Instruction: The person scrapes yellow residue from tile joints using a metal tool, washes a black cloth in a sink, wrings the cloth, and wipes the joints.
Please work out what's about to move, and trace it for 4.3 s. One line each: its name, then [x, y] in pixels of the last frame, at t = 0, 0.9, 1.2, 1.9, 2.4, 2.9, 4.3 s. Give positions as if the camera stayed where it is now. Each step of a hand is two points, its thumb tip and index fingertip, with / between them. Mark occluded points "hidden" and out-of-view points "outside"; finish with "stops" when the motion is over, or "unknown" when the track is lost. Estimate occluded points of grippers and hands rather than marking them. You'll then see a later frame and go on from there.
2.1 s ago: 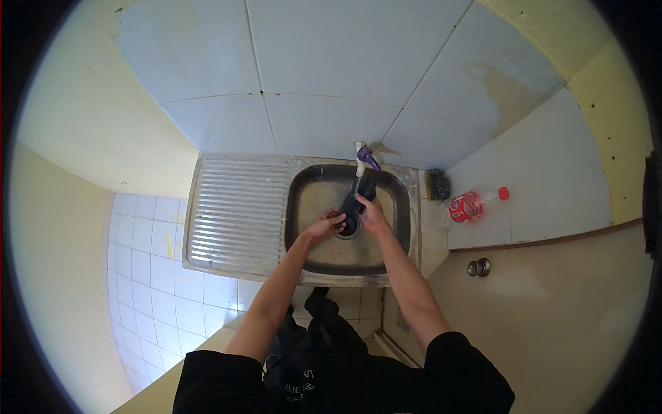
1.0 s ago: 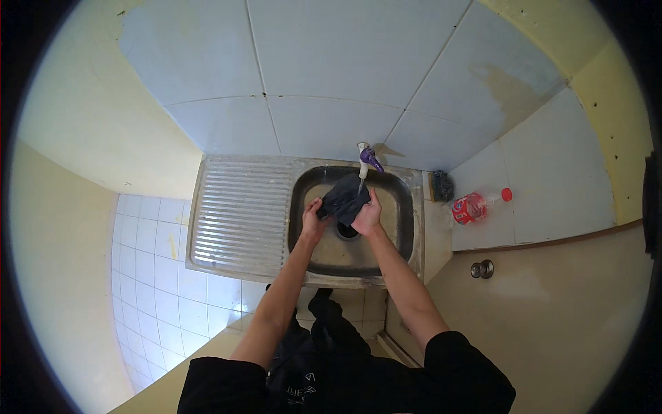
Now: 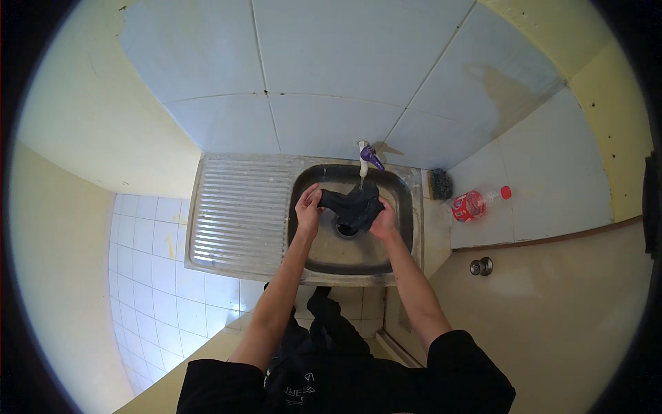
black cloth: [354, 206] [371, 208] [361, 203] [336, 191] [338, 193] [368, 203] [354, 204]
left hand: [320, 193]/[317, 185] [345, 211]/[355, 200] [349, 193]/[353, 184] [335, 168]/[332, 166] [312, 173]/[314, 182] [343, 183]/[349, 190] [358, 209]/[362, 198]
right hand: [380, 196]/[365, 193] [381, 194]/[372, 193] [367, 191]/[364, 193] [348, 190]/[343, 186] [358, 185]/[354, 181] [385, 181]/[381, 179] [364, 200]/[362, 186]

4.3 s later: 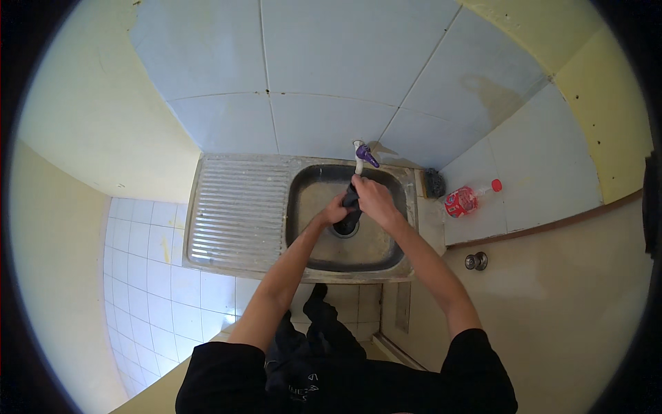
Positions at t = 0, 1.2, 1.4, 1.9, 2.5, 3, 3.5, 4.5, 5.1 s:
black cloth: [351, 203] [356, 204] [356, 202] [348, 210] [357, 224] [352, 216] [347, 223] [343, 223] [354, 223]
left hand: [354, 208]/[358, 197] [348, 200]/[357, 187] [351, 201]/[360, 188] [334, 202]/[341, 194] [378, 220]/[369, 209] [355, 215]/[357, 205] [341, 221]/[348, 216] [356, 237]/[347, 234] [375, 225]/[363, 232]
right hand: [361, 198]/[359, 185] [357, 199]/[375, 180] [345, 220]/[351, 196] [344, 216]/[337, 210] [382, 210]/[374, 214] [354, 213]/[358, 227] [344, 236]/[356, 231] [353, 223]/[354, 217] [366, 214]/[367, 210]

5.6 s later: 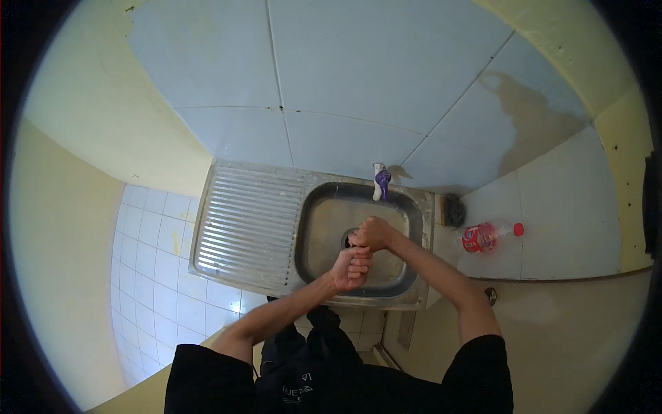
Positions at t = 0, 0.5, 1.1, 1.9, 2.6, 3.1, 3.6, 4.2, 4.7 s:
black cloth: [359, 248] [350, 245] [352, 225] [351, 236] [363, 233] [357, 279] [368, 238] [371, 233] [381, 228]
left hand: [367, 248]/[357, 258] [355, 243]/[348, 254] [361, 240]/[344, 231] [352, 227]/[343, 224] [371, 245]/[357, 225] [374, 253]/[373, 251] [361, 253]/[358, 245] [384, 239]/[368, 252] [358, 235]/[351, 248]
right hand: [358, 247]/[364, 240] [347, 248]/[352, 242] [356, 234]/[358, 223] [350, 246]/[353, 231] [376, 244]/[362, 239] [371, 289]/[363, 299] [371, 248]/[380, 240] [372, 226]/[377, 220] [343, 237]/[353, 235]

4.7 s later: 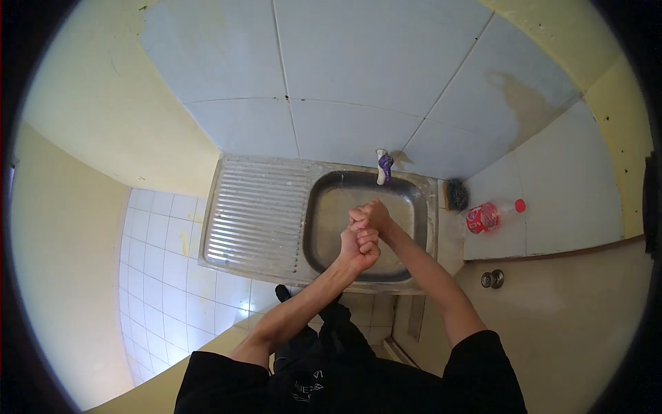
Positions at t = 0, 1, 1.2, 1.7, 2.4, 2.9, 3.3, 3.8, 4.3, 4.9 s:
black cloth: [386, 211] [400, 203] [396, 201] [428, 228] [191, 261] [153, 266] [125, 238] [114, 227] [90, 205] [111, 213]
left hand: [364, 219]/[357, 231] [355, 202]/[383, 206] [352, 204]/[373, 212] [360, 258]/[371, 232] [191, 267]/[200, 254] [151, 275]/[156, 274] [121, 251]/[118, 227] [107, 239]/[108, 233] [87, 223]/[91, 212] [107, 211]/[110, 206]
right hand: [349, 223]/[359, 221] [376, 204]/[378, 217] [371, 204]/[374, 218] [411, 229]/[413, 227] [196, 279]/[193, 250] [168, 275]/[165, 266] [137, 253]/[135, 242] [120, 223]/[121, 214] [89, 191]/[92, 181] [155, 239]/[155, 245]

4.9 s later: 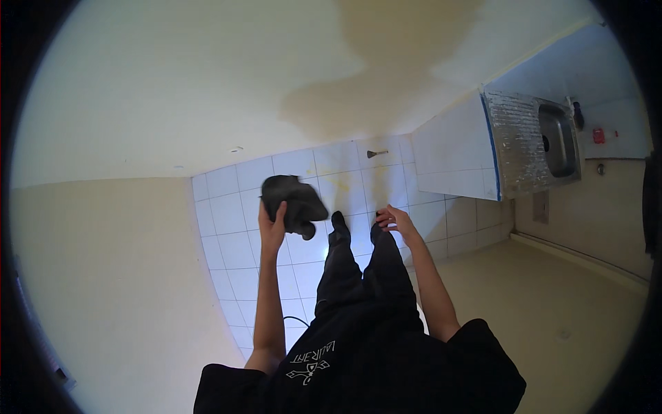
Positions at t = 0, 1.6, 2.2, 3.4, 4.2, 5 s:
black cloth: [294, 203] [337, 172] [386, 152] [384, 165] [385, 171] [382, 182]
left hand: [285, 202]/[279, 193] [338, 173]/[332, 163] [374, 152]/[371, 142] [367, 161]/[374, 148] [364, 154]/[365, 157] [381, 181]/[382, 173]
right hand: [390, 204]/[377, 213] [401, 171]/[399, 171] [406, 155]/[402, 150] [405, 174]/[407, 166] [412, 168]/[409, 168] [387, 180]/[388, 175]

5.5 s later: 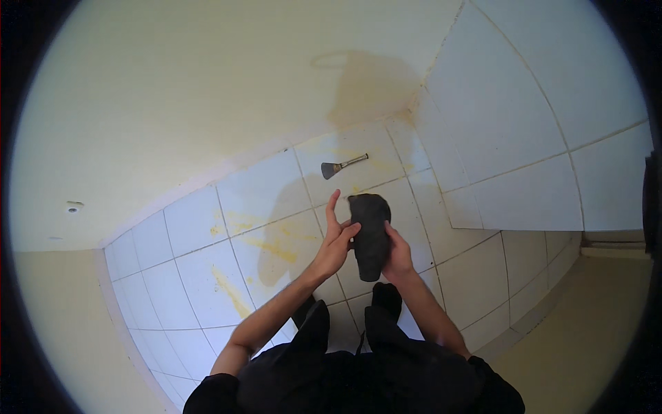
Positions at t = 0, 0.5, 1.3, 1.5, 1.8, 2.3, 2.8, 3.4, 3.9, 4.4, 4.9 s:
black cloth: [370, 234] [380, 227] [402, 253] [406, 252] [398, 243] [418, 160] [344, 140] [403, 136] [306, 164] [380, 127] [352, 158]
metal scraper: [342, 165] [342, 165] [345, 161] [348, 163] [347, 158] [235, 201] [217, 228] [233, 221] [221, 233] [221, 232] [225, 228]
left hand: [355, 222]/[342, 197] [372, 239]/[372, 224] [355, 166]/[352, 155] [357, 166]/[355, 158] [345, 163]/[344, 156] [233, 190]/[226, 185] [211, 219]/[205, 216] [228, 215]/[221, 211] [214, 227]/[208, 224] stops
right hand: [387, 223]/[368, 220] [383, 232]/[376, 217] [404, 250]/[397, 247] [407, 248]/[400, 244] [400, 238]/[398, 231] [414, 173]/[426, 157] [350, 155]/[350, 141] [398, 142]/[405, 135] [319, 167]/[317, 157] [386, 140]/[383, 126] [360, 162]/[355, 150]

